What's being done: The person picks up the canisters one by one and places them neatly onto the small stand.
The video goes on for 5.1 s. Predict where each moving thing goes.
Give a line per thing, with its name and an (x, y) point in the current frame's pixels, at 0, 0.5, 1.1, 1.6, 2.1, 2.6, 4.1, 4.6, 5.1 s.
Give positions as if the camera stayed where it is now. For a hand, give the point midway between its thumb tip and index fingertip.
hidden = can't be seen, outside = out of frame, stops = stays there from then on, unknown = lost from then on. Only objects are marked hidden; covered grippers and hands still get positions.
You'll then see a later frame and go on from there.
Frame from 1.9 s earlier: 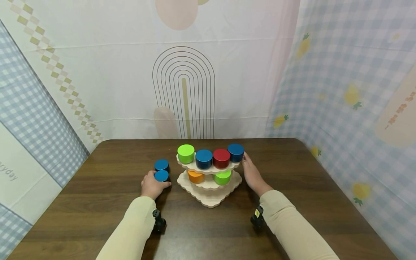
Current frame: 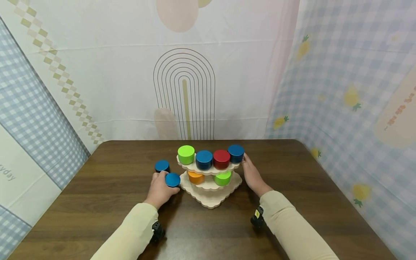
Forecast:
blue round canister: (172, 181) (178, 182) (182, 182) (186, 183) (188, 184) stops
left hand: (174, 181) (180, 182) (184, 182) (188, 183) (192, 183) (193, 182) (182, 181) (173, 174) (168, 170)

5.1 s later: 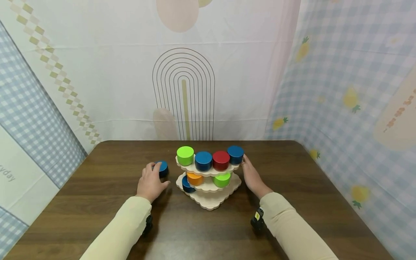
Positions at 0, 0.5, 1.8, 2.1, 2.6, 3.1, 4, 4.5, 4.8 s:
blue round canister: (162, 169) (162, 168) (162, 167) (162, 167) (160, 166) (160, 165) (163, 171) (167, 175) (172, 182)
left hand: (167, 171) (164, 167) (164, 166) (164, 166) (162, 165) (162, 163) (166, 170) (171, 175) (176, 181)

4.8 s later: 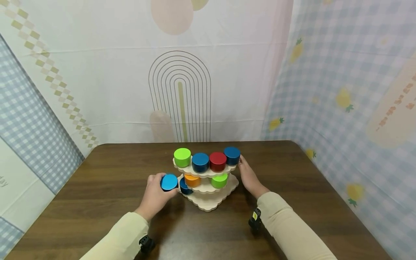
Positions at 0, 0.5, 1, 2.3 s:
blue round canister: (170, 183) (179, 192) (192, 200) (202, 201)
left hand: (173, 182) (184, 191) (197, 200) (203, 202)

